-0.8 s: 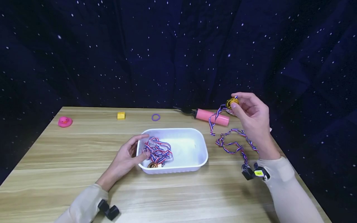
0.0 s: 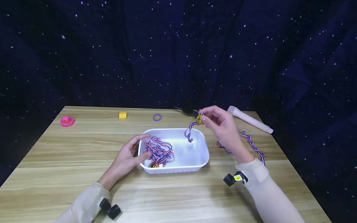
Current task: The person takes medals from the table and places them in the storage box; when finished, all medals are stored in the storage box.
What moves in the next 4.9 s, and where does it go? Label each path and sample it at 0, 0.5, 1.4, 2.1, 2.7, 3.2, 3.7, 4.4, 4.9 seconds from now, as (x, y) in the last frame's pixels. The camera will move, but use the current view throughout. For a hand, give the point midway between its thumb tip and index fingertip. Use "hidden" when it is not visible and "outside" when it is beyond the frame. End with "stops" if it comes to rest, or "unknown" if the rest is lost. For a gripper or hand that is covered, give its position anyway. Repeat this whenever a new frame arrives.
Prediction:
gold medal with striped ribbon: (200, 120) (195, 133) (190, 150) (189, 159) (196, 161) stops
right hand: (197, 116) (192, 130) (187, 147) (185, 153) (199, 126) (233, 120) (243, 139) (241, 160) (240, 167)

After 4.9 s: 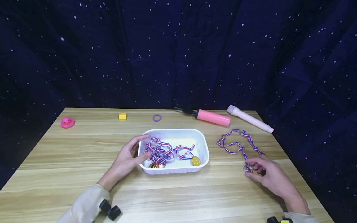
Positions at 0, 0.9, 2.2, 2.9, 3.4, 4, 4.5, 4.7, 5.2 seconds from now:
silver medal with striped ribbon: (248, 169) (246, 168) (246, 135) (241, 103) (226, 91) (200, 111) (194, 132) (193, 137) (192, 148)
right hand: (240, 167) (238, 166) (239, 135) (235, 101) (221, 88) (197, 109) (190, 130) (189, 136) (188, 145)

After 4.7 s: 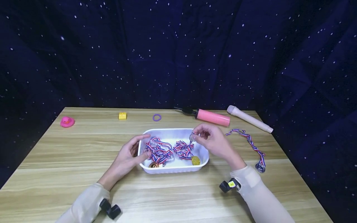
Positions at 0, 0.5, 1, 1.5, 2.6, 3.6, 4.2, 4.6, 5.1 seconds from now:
silver medal with striped ribbon: (193, 137) (192, 147) (186, 153) stops
right hand: (189, 136) (188, 144) (187, 146) (196, 132) (245, 127) (256, 156) (255, 164) stops

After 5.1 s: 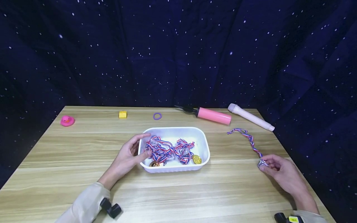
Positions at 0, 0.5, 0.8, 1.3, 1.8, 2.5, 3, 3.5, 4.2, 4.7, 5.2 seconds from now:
silver medal with striped ribbon: (262, 164) (257, 162) (254, 158) (253, 139) (252, 123) (246, 101) (239, 82) (224, 87) (207, 113) (202, 123) (197, 133)
right hand: (254, 162) (249, 160) (247, 156) (248, 138) (247, 123) (241, 101) (234, 83) (221, 88) (204, 114) (199, 124) (194, 132)

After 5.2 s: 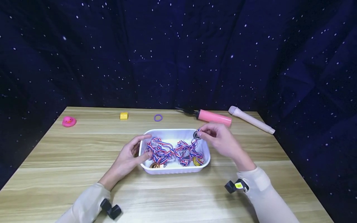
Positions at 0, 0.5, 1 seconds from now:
silver medal with striped ribbon: (197, 135) (195, 144) (193, 151)
right hand: (194, 134) (192, 142) (191, 147)

